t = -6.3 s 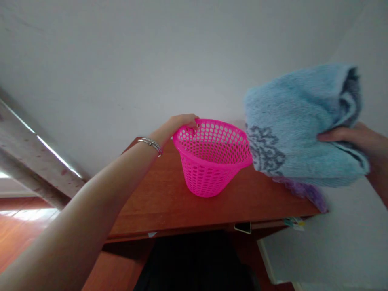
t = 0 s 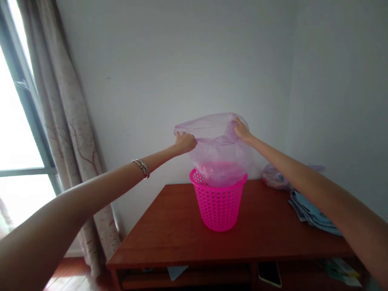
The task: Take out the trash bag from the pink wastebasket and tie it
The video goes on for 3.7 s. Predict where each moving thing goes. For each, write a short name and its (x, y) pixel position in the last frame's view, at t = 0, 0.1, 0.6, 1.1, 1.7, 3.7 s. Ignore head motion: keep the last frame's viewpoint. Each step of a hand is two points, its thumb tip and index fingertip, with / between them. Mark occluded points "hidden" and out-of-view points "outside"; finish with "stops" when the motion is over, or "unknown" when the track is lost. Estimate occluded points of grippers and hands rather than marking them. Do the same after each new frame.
empty translucent purple trash bag: (217, 151) (216, 154) (223, 182) (215, 168) (224, 185) (222, 189)
left hand: (195, 141)/(192, 143) (194, 146)/(194, 148) (182, 197)/(189, 196) (198, 162)/(205, 161) (183, 205)/(193, 196) (192, 188)/(196, 190)
right hand: (235, 128)/(231, 119) (235, 139)/(227, 135) (256, 178)/(246, 175) (228, 161)/(224, 165) (268, 191)/(257, 184) (252, 192)/(250, 191)

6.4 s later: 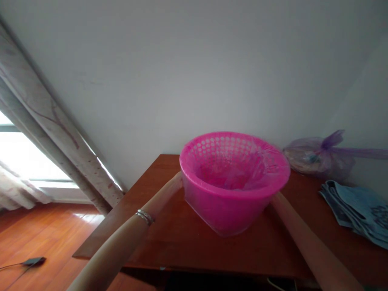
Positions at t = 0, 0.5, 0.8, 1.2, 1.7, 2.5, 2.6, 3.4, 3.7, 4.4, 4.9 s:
empty translucent purple trash bag: hidden hidden hidden (229, 186) (228, 187) (228, 189) (228, 188) (231, 183) (231, 181) (235, 186) (235, 172)

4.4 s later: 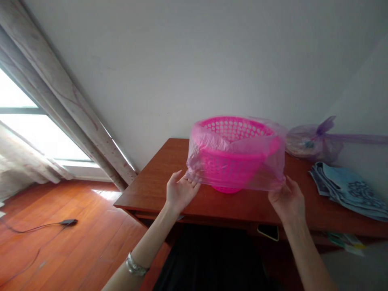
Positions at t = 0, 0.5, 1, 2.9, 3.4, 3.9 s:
empty translucent purple trash bag: (235, 158) (236, 142) (238, 141) (235, 136) (236, 121) (271, 78)
left hand: (185, 173)/(188, 168) (191, 160)/(196, 142) (200, 153)/(195, 133) (197, 120)/(194, 120) (196, 108)/(199, 106) (167, 19)/(176, 7)
right hand: (284, 179)/(282, 175) (297, 162)/(290, 149) (281, 152)/(282, 141) (271, 129)/(271, 130) (284, 116)/(281, 106) outside

